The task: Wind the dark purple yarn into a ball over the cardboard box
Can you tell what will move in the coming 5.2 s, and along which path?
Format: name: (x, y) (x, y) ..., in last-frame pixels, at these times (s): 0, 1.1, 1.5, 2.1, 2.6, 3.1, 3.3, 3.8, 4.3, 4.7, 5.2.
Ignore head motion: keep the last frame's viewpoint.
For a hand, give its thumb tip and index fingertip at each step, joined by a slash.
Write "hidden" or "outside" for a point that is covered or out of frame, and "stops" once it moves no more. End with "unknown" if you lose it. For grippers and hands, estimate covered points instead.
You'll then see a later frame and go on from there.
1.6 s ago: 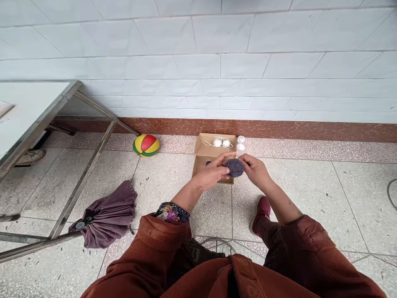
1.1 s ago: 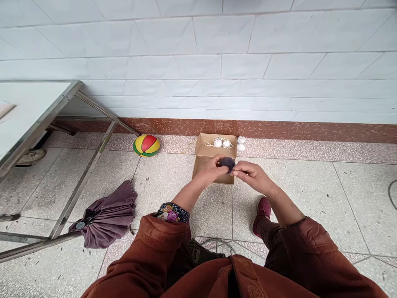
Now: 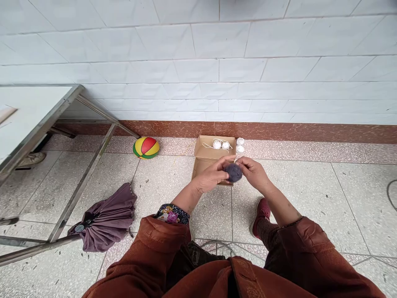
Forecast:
large dark purple yarn ball: (233, 172) (235, 181) (227, 165) (223, 163) (229, 170) (229, 169) (234, 169) (228, 163) (230, 168) (231, 166) (226, 167)
left hand: (230, 177)/(236, 160) (235, 187)/(239, 177) (226, 167)/(229, 160) (227, 168)/(224, 159) (231, 175)/(233, 165) (231, 172)/(232, 163) (231, 172)/(235, 159) (229, 168)/(227, 160) (234, 174)/(231, 164) (230, 173)/(231, 157) (229, 175)/(227, 156)
right hand: (236, 164)/(236, 168) (241, 160)/(239, 164) (234, 167)/(233, 171) (229, 177)/(227, 180) (236, 162)/(236, 167) (237, 161)/(239, 165) (239, 160)/(239, 163) (230, 171)/(228, 168) (236, 167)/(237, 171) (235, 165)/(234, 168) (238, 171)/(237, 175)

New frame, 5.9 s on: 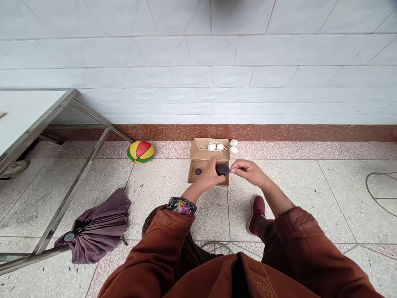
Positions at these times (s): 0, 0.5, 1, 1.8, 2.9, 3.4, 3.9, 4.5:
large dark purple yarn ball: (222, 170) (207, 181) (198, 201) (216, 198) (209, 221) (221, 248) (200, 198) (198, 181)
left hand: (224, 177)/(223, 158) (207, 185)/(207, 176) (196, 210)/(196, 179) (216, 208)/(214, 178) (212, 235)/(203, 198) (220, 264)/(220, 215) (203, 209)/(198, 179) (197, 189)/(200, 168)
right hand: (230, 169)/(230, 172) (209, 195)/(211, 198) (198, 189)/(203, 191) (216, 185)/(217, 188) (218, 228)/(218, 227) (223, 226)/(225, 224) (212, 241)/(212, 234) (207, 184)/(212, 188)

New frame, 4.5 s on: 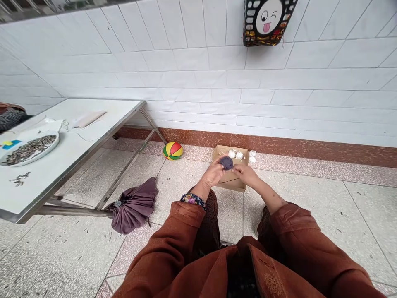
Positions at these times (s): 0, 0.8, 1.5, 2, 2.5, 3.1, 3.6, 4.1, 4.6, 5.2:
large dark purple yarn ball: (226, 163) (235, 174) (234, 178) (227, 168) (228, 169) (229, 170) (236, 182) (236, 179) (229, 168) (228, 171)
left hand: (226, 167)/(228, 155) (232, 179)/(235, 160) (234, 183)/(234, 162) (227, 171)/(227, 158) unknown
right hand: (231, 169)/(234, 174) (233, 164)/(234, 168) (235, 169)/(235, 171) (232, 175)/(235, 178) (234, 172)/(233, 174) (235, 174)/(238, 177) (233, 177)/(233, 178) (233, 171)/(235, 173) (231, 174)/(230, 170) (237, 178)/(238, 182)

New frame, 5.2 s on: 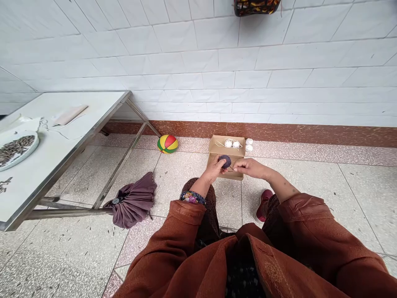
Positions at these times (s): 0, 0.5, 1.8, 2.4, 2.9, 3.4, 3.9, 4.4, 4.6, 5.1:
large dark purple yarn ball: (225, 161) (228, 161) (236, 167) (225, 159) (231, 165) (228, 159) (229, 162) (221, 151) (222, 151) (239, 143)
left hand: (227, 160)/(226, 158) (232, 161)/(231, 157) (238, 173)/(236, 160) (228, 161)/(225, 155) (236, 169)/(233, 163) (226, 162)/(229, 153) (234, 169)/(232, 157) (221, 154)/(221, 150) (225, 153)/(222, 148) (238, 144)/(238, 132)
right hand: (234, 169)/(235, 173) (231, 167)/(230, 170) (236, 155)/(238, 159) (229, 173)/(232, 176) (233, 163)/(234, 166) (234, 157)/(236, 160) (234, 163)/(233, 164) (231, 164)/(232, 167) (229, 169)/(230, 172) (241, 139)/(241, 144)

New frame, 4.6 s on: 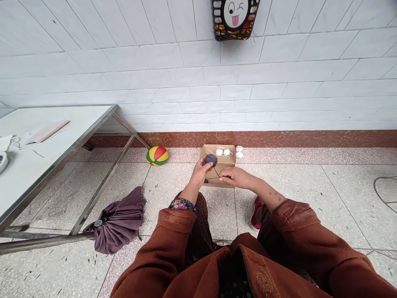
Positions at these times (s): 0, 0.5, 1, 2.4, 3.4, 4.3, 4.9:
large dark purple yarn ball: (211, 161) (226, 152) (221, 147) (224, 159) (229, 161) (226, 158) (225, 154)
left hand: (214, 163)/(211, 158) (225, 154)/(225, 141) (225, 151)/(223, 143) (226, 166)/(224, 146) (230, 167)/(232, 149) (228, 162)/(231, 148) (221, 154)/(230, 147)
right hand: (219, 179)/(220, 182) (228, 148)/(229, 153) (229, 157)/(230, 162) (232, 154)/(231, 156) (232, 150)/(232, 153) (235, 147)/(235, 150) (229, 154)/(227, 157)

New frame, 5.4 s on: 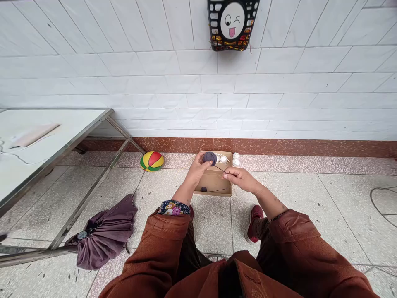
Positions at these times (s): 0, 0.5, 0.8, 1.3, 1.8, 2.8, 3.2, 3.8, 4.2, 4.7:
large dark purple yarn ball: (210, 159) (233, 175) (220, 164) (228, 177) (214, 164) (216, 166) (226, 173) (212, 164) (224, 175) (214, 167)
left hand: (212, 162)/(209, 154) (231, 180)/(234, 161) (223, 169)/(221, 159) (229, 184)/(229, 168) (218, 170)/(214, 159) (219, 172)/(212, 156) (225, 181)/(225, 159) (215, 171)/(214, 158) (224, 183)/(226, 160) (218, 174)/(213, 155)
right hand: (223, 176)/(223, 180) (232, 160)/(232, 166) (223, 172)/(222, 174) (229, 160)/(231, 165) (218, 181)/(224, 185) (218, 180)/(222, 185) (225, 162)/(228, 165) (220, 172)/(220, 175) (224, 161)/(226, 165) (218, 172)/(219, 176)

